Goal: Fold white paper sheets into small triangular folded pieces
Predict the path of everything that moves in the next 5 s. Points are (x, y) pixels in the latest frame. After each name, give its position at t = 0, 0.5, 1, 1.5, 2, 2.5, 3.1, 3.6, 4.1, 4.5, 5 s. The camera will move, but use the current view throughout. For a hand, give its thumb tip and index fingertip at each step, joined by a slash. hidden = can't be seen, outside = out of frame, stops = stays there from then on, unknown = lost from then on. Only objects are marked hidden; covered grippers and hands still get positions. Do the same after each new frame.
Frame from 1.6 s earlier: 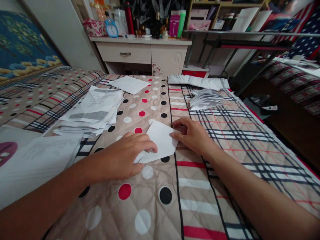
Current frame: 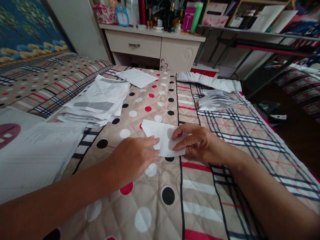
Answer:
folded white paper sheet: (164, 139) (160, 136) (158, 135) (158, 135) (158, 135) (157, 135) (157, 135) (158, 135) (159, 133) (160, 133) (161, 134)
left hand: (156, 155)/(159, 157) (155, 155)/(158, 160) (155, 157)/(161, 158) (154, 157)/(162, 157) (155, 157)/(160, 158) (156, 159)/(159, 155) (158, 161)/(163, 155) (159, 160)/(164, 157) (162, 148)/(166, 147) stops
right hand: (179, 151)/(173, 152) (169, 140)/(172, 142) (169, 138)/(168, 141) (165, 135)/(170, 130) (166, 136)/(169, 132) (166, 136)/(169, 132) (166, 135)/(169, 132) (167, 135)/(170, 133) (166, 135)/(170, 132) (166, 135)/(170, 132) (170, 136)/(172, 128)

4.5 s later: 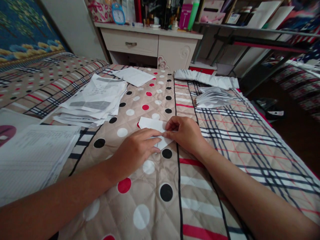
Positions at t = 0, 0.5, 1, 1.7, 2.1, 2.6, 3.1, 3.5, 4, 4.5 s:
left hand: (160, 147)/(164, 142) (159, 147)/(165, 142) (160, 148)/(166, 143) (159, 151)/(167, 145) (159, 152)/(166, 147) (146, 136)/(154, 132) (152, 141)/(153, 130) (151, 141)/(154, 130) (155, 142)/(154, 129) (162, 135)/(161, 119)
right hand: (164, 133)/(168, 130) (168, 134)/(169, 126) (174, 138)/(177, 128) (187, 122)/(188, 121) (172, 130)/(167, 128) (155, 164)/(155, 144) (147, 184)/(142, 166) (166, 151)/(161, 145) (164, 141)/(163, 137) (166, 133)/(166, 122)

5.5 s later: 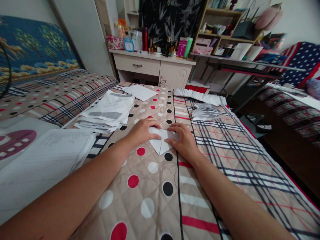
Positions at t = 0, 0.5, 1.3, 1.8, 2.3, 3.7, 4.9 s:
folded white paper sheet: (162, 141) (162, 141) (161, 141) (160, 140) (163, 143) (161, 143) (163, 130)
left hand: (160, 138)/(161, 129) (160, 137)/(160, 132) (149, 133)/(153, 137) (143, 131)/(147, 135) (163, 137)/(165, 137) (161, 139)/(158, 135) (155, 120)/(149, 114)
right hand: (166, 139)/(167, 130) (167, 140)/(167, 132) (171, 138)/(166, 141) (173, 140)/(166, 143) (173, 142)/(166, 143) (170, 140)/(167, 140) (172, 131)/(179, 131)

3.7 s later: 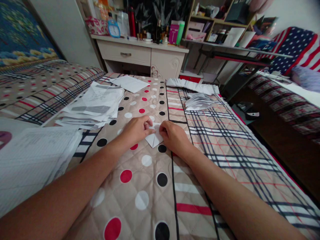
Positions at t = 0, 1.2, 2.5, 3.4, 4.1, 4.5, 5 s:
folded white paper sheet: (154, 135) (155, 122) (156, 121) (147, 112) (157, 133) (156, 136) (156, 139)
left hand: (154, 131)/(151, 127) (146, 112)/(140, 106) (151, 110)/(150, 114) (148, 112)/(146, 113) (149, 111)/(152, 121) (149, 133)/(144, 133) (146, 133)/(147, 132)
right hand: (164, 132)/(160, 132) (165, 122)/(172, 122) (160, 125)/(164, 127) (164, 122)/(164, 117) (163, 130)/(164, 134) (164, 134)/(166, 131) (167, 133)/(165, 133)

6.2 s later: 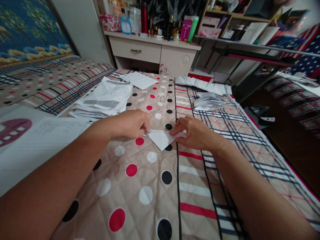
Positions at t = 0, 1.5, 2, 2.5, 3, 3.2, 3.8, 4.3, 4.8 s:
folded white paper sheet: (162, 138) (159, 127) (161, 130) (161, 132) (163, 132) (162, 132) (163, 138) (167, 148) (172, 144)
left hand: (141, 132)/(149, 137) (164, 116)/(158, 112) (169, 124)/(164, 117) (168, 119)/(163, 118) (169, 123)/(165, 119) (170, 124)/(166, 121) (165, 127)/(161, 125) (162, 135)/(165, 140) (152, 127)/(157, 131)
right hand: (177, 137)/(170, 135) (162, 129)/(170, 137) (164, 130)/(174, 138) (164, 129)/(174, 138) (165, 125)/(170, 136) (166, 126)/(170, 137) (165, 132)/(176, 141) (167, 139)/(176, 146) (173, 137)/(179, 145)

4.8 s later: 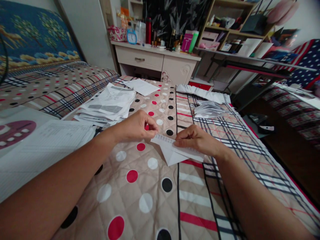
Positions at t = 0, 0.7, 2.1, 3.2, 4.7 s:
folded white paper sheet: (173, 151) (175, 151) (170, 114) (161, 125) (166, 131)
left hand: (153, 134)/(158, 137) (161, 133)/(163, 133) (161, 117)/(160, 120) (159, 120)/(155, 124) (167, 124)/(163, 131)
right hand: (174, 144)/(180, 152) (174, 145)/(182, 151) (173, 130)/(176, 134) (175, 129)/(176, 117) (174, 123)/(167, 133)

